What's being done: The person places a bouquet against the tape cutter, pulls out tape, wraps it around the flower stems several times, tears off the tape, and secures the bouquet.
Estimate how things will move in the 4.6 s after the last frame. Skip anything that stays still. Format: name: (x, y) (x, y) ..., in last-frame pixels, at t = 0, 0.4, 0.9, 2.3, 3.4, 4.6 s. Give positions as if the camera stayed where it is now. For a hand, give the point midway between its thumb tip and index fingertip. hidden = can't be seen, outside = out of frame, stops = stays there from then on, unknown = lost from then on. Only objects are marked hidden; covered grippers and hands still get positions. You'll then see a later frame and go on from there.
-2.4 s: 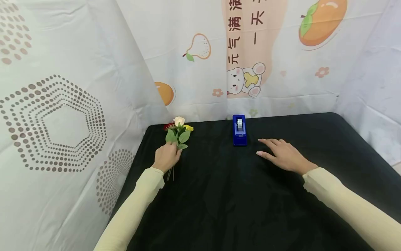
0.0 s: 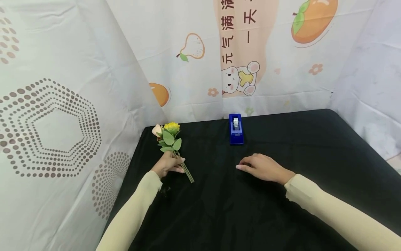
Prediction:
bouquet of artificial flowers: (170, 144) (172, 147) (175, 148) (174, 165) (178, 170) (196, 172)
left hand: (187, 162) (195, 160) (202, 161) (202, 170) (208, 175) (227, 178)
right hand: (242, 168) (217, 173) (214, 181) (224, 176) (232, 178) (254, 179)

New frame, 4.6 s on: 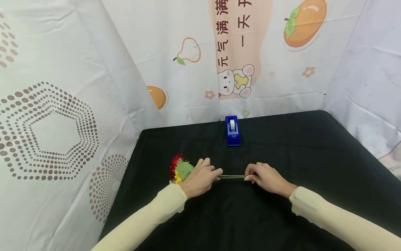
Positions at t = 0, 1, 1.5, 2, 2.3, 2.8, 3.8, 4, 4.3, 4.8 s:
bouquet of artificial flowers: (193, 173) (206, 175) (208, 176) (208, 177) (208, 179) (210, 183) (215, 186) stops
left hand: (223, 178) (237, 181) (238, 182) (238, 182) (239, 181) (240, 179) (225, 128) (230, 136) (234, 140) (234, 137)
right hand: (250, 179) (262, 181) (264, 182) (264, 182) (264, 182) (262, 181) (247, 137) (245, 135) (243, 137) (240, 135)

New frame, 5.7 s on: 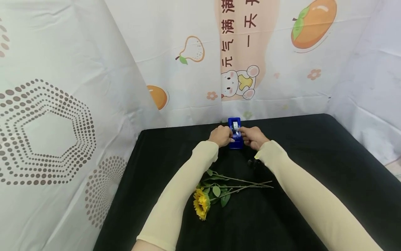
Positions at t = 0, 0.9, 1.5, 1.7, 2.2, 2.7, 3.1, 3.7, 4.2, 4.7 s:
strip of clear tape: (236, 132) (238, 144) (241, 151) (243, 155) (244, 161) (243, 165) stops
left hand: (237, 140) (238, 139) (239, 140) (239, 140) (239, 141) (239, 141) (234, 159) (238, 192) stops
right hand: (243, 131) (247, 151) (253, 163) (258, 169) (261, 182) (256, 190) stops

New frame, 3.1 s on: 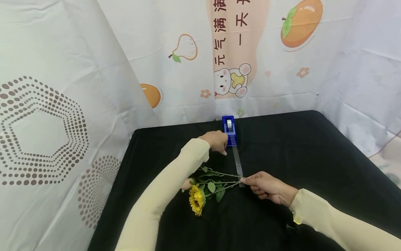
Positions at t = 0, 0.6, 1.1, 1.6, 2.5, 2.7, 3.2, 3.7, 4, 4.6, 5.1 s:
bouquet of artificial flowers: (212, 186) (210, 184) (211, 181) (210, 181) (209, 175) (207, 176) (209, 178) stops
left hand: (229, 156) (232, 188) (234, 186) (231, 186) (235, 184) (235, 184) (238, 183) (239, 184) stops

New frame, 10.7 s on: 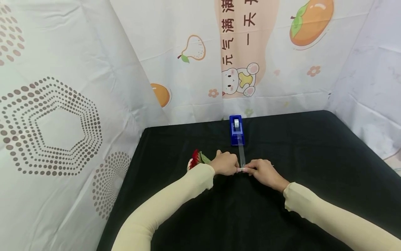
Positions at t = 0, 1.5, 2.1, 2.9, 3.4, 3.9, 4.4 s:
left hand: (243, 173) (245, 169) (243, 166) stops

